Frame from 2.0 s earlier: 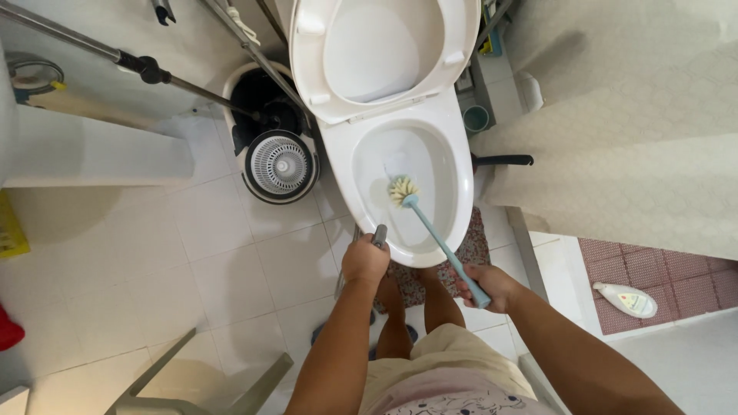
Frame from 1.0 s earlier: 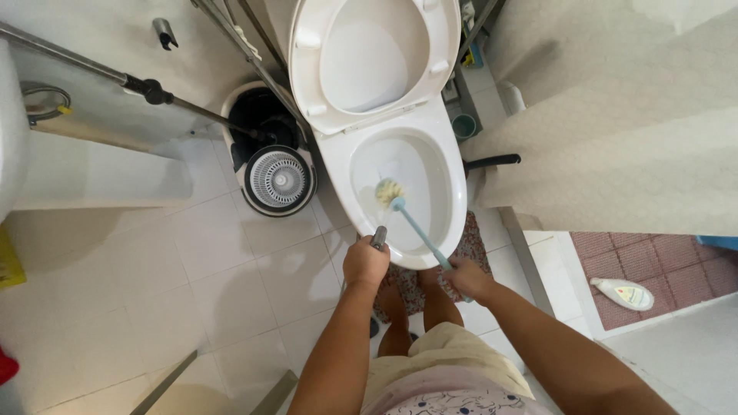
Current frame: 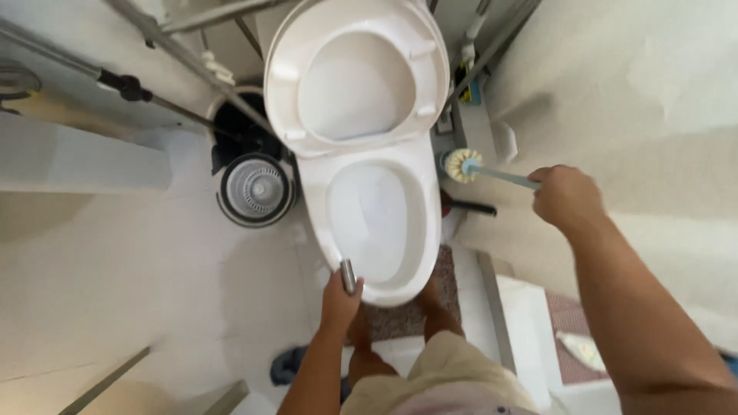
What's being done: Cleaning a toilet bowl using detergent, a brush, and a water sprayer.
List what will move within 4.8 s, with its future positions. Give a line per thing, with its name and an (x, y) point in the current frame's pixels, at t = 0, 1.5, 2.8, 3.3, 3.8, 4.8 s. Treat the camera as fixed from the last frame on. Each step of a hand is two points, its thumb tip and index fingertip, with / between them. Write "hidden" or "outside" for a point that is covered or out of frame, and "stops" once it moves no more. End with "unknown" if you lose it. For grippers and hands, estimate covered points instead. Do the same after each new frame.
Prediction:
light blue toilet brush: (494, 174) (452, 154) stops
metal bidet sprayer with hose: (347, 279) (375, 250) (336, 244) (390, 295) (321, 261) outside
left hand: (363, 278)/(350, 274) (391, 242)/(384, 261) (259, 319)/(265, 315) (286, 314)/(291, 311) (320, 295)/(304, 247) outside
right hand: (541, 195)/(531, 184) (381, 273)/(374, 271) (337, 245)/(321, 263) (380, 300)/(369, 317) (303, 293)/(310, 268) (303, 149)/(312, 149)

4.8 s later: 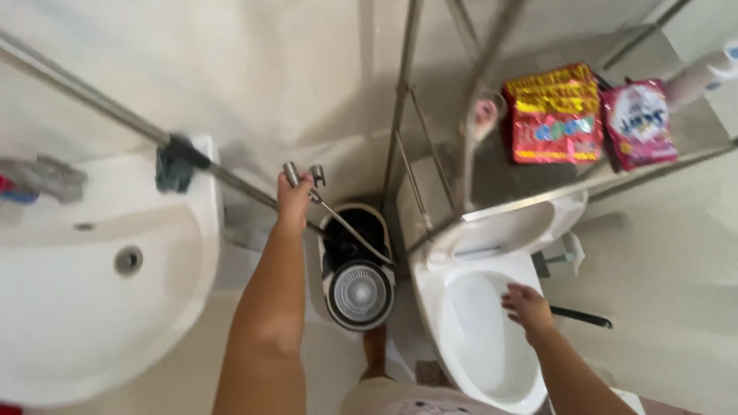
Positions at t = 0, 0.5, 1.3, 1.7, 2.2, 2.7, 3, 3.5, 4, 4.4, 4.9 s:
metal bidet sprayer with hose: (296, 179) (309, 152) (323, 178) (311, 172) stops
white toilet seat and lid: (505, 231) hidden hidden (527, 247) (532, 266) (526, 264) (524, 263) (521, 260) (507, 242) stops
left hand: (311, 178)/(301, 175) (313, 156)/(309, 143) (335, 178)/(319, 166) (395, 268)/(395, 268) (512, 207)/(508, 200) (528, 181)/(530, 164) (528, 184)/(531, 164) (532, 198)/(534, 172) (487, 214)/(479, 199) (409, 350)/(404, 342) (444, 337)/(440, 329)
right hand: (511, 289)/(508, 286) (522, 289)/(522, 284) (522, 210)/(541, 183) (544, 255)/(552, 229) (581, 275)/(579, 248) (574, 282)/(576, 244) (571, 282)/(575, 242) (569, 280)/(572, 238) (561, 260)/(568, 219) (558, 208)/(561, 195) (570, 276)/(574, 261)

